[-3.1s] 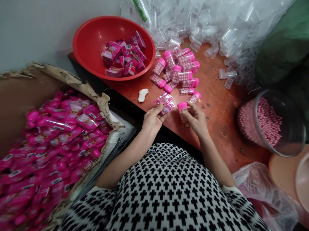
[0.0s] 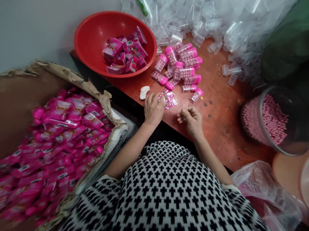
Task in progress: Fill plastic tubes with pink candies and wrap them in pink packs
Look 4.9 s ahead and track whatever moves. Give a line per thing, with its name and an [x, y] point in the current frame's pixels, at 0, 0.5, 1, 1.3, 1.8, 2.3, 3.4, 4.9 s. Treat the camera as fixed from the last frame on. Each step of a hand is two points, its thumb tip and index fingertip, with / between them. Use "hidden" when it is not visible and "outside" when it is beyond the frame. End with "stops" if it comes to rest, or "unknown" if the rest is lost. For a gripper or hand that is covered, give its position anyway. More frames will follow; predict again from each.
pink-capped candy tube: [196, 96] [196, 96] [196, 96] [196, 96] [196, 96] [196, 96] [177, 114] [175, 110]
pink printed wrapper sleeve: [168, 99] [168, 99] [168, 99] [168, 99] [170, 99] [173, 107] [166, 99] [170, 95]
left hand: [168, 104]/[168, 98] [169, 103]/[171, 104] [152, 92]/[151, 88] [168, 100]/[166, 95] [173, 104]/[171, 95] [178, 114]/[174, 115] [166, 97]/[165, 99] [179, 104]/[175, 107]
right hand: [182, 109]/[183, 112] [177, 105]/[178, 109] [176, 108]/[178, 112] [176, 109]/[179, 111] [175, 97]/[181, 91] [172, 109]/[173, 102] [178, 117]/[178, 114] [176, 115]/[176, 111]

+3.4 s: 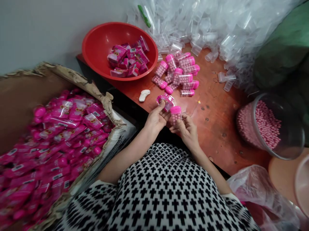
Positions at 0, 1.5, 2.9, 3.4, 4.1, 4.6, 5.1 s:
pink-capped candy tube: [190, 85] [190, 85] [190, 85] [190, 85] [191, 84] [194, 103] [177, 117]
pink printed wrapper sleeve: hidden hidden [167, 103] [168, 104] [169, 109] [165, 104] [161, 99]
left hand: [165, 100]/[164, 102] [177, 106]/[174, 109] [146, 102]/[144, 94] [166, 105]/[167, 102] [172, 110]/[169, 112] [166, 105]/[163, 108] [162, 99]/[162, 102]
right hand: [177, 118]/[177, 116] [174, 117]/[174, 114] [180, 109]/[180, 112] [176, 107]/[178, 106] [178, 96]/[179, 93] [195, 103]/[198, 100] [175, 117]/[176, 116]

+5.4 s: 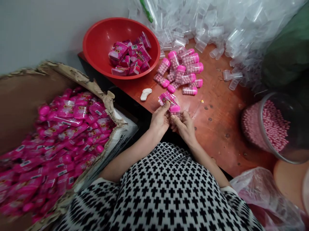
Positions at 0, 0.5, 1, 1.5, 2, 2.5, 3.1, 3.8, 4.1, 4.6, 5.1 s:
pink-capped candy tube: [175, 115] [175, 113] [176, 114] [175, 116] [179, 112] [178, 112] [178, 112] [170, 114] [169, 112] [132, 103] hidden
pink printed wrapper sleeve: [167, 99] [169, 99] [172, 100] [172, 99] [174, 98] [175, 101] [175, 101] [165, 100] [166, 99] [126, 101] hidden
left hand: [171, 98]/[169, 106] [177, 105]/[173, 111] [181, 107]/[175, 114] [178, 105]/[171, 114] [181, 106]/[175, 110] [180, 111]/[175, 114] [180, 110]/[176, 114] [172, 107]/[169, 114] [173, 107]/[171, 112] [139, 108]/[147, 108] [169, 103]/[168, 97]

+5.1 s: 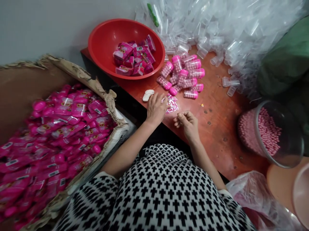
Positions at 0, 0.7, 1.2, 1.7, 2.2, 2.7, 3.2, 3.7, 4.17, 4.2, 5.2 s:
pink-capped candy tube: [191, 94] [191, 94] [193, 96] [197, 102] [196, 100] [176, 119] [175, 114] [177, 112] [178, 112] [178, 112] hidden
pink printed wrapper sleeve: [170, 104] [176, 107] [168, 107] [166, 108] [166, 106] [164, 100] [169, 98] [174, 99] [177, 102] [177, 102] hidden
left hand: [170, 105]/[169, 99] [176, 107]/[174, 109] [172, 107]/[169, 109] [168, 107]/[164, 111] [167, 104]/[162, 110] [165, 97]/[166, 102] [173, 100]/[171, 109] [181, 107]/[175, 112] [182, 110]/[178, 114] [182, 110]/[178, 114] [174, 113]/[175, 108]
right hand: [179, 113]/[179, 117] [176, 106]/[181, 100] [186, 98]/[189, 95] [173, 106]/[174, 101] [192, 102]/[199, 102] [174, 121]/[173, 124] [173, 116]/[172, 120] [173, 115]/[172, 119] [176, 115]/[174, 117] [177, 115]/[175, 117] [186, 112]/[185, 116]

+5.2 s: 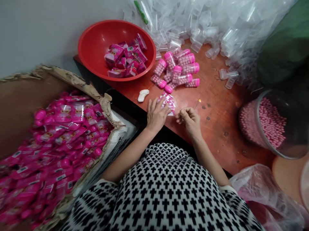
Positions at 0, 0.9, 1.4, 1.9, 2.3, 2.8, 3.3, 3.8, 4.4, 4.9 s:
pink-capped candy tube: [184, 79] [186, 79] [194, 85] [172, 113] [174, 112] [171, 113] [171, 112] [171, 110] [125, 96] [71, 91]
pink printed wrapper sleeve: [168, 104] [168, 105] [159, 103] [161, 100] [161, 100] [165, 100] [166, 99] [169, 99] [121, 94] [71, 91]
left hand: [171, 111]/[172, 106] [173, 106]/[169, 109] [159, 98]/[158, 102] [160, 97]/[161, 100] [159, 96]/[160, 99] [164, 96]/[164, 101] [174, 104]/[170, 109] [175, 107]/[173, 111] [131, 98]/[141, 98] [166, 104]/[166, 101]
right hand: [181, 110]/[181, 114] [179, 79]/[186, 81] [193, 91]/[197, 84] [172, 114]/[178, 108] [175, 112]/[180, 107] [172, 113]/[178, 107] [172, 113]/[179, 101] [173, 110]/[180, 96] [174, 111]/[177, 105] [177, 108]/[177, 109]

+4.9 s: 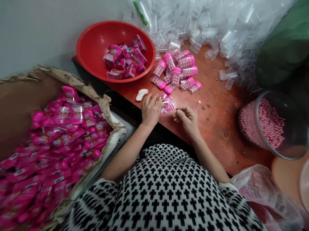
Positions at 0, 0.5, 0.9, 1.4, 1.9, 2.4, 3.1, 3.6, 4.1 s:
pink-capped candy tube: [187, 83] [187, 83] [189, 83] [187, 81] [171, 115] [170, 112] [171, 111] [169, 109] hidden
pink printed wrapper sleeve: [167, 105] [171, 102] [167, 108] [158, 104] [161, 100] [165, 96] [168, 99] [166, 102] hidden
left hand: [165, 105]/[166, 102] [170, 107]/[166, 99] [169, 109]/[166, 112] [156, 102]/[157, 103] [161, 99]/[162, 102] [171, 101]/[168, 107] [172, 108]/[169, 113] [172, 109]/[170, 112] [134, 102]/[138, 96]
right hand: [177, 110]/[177, 111] [171, 100]/[176, 94] [177, 89]/[182, 89] [186, 88]/[190, 87] [168, 116]/[171, 118] [167, 113]/[170, 116] [166, 114]/[169, 115] [170, 113]/[174, 110] [179, 105]/[179, 109]

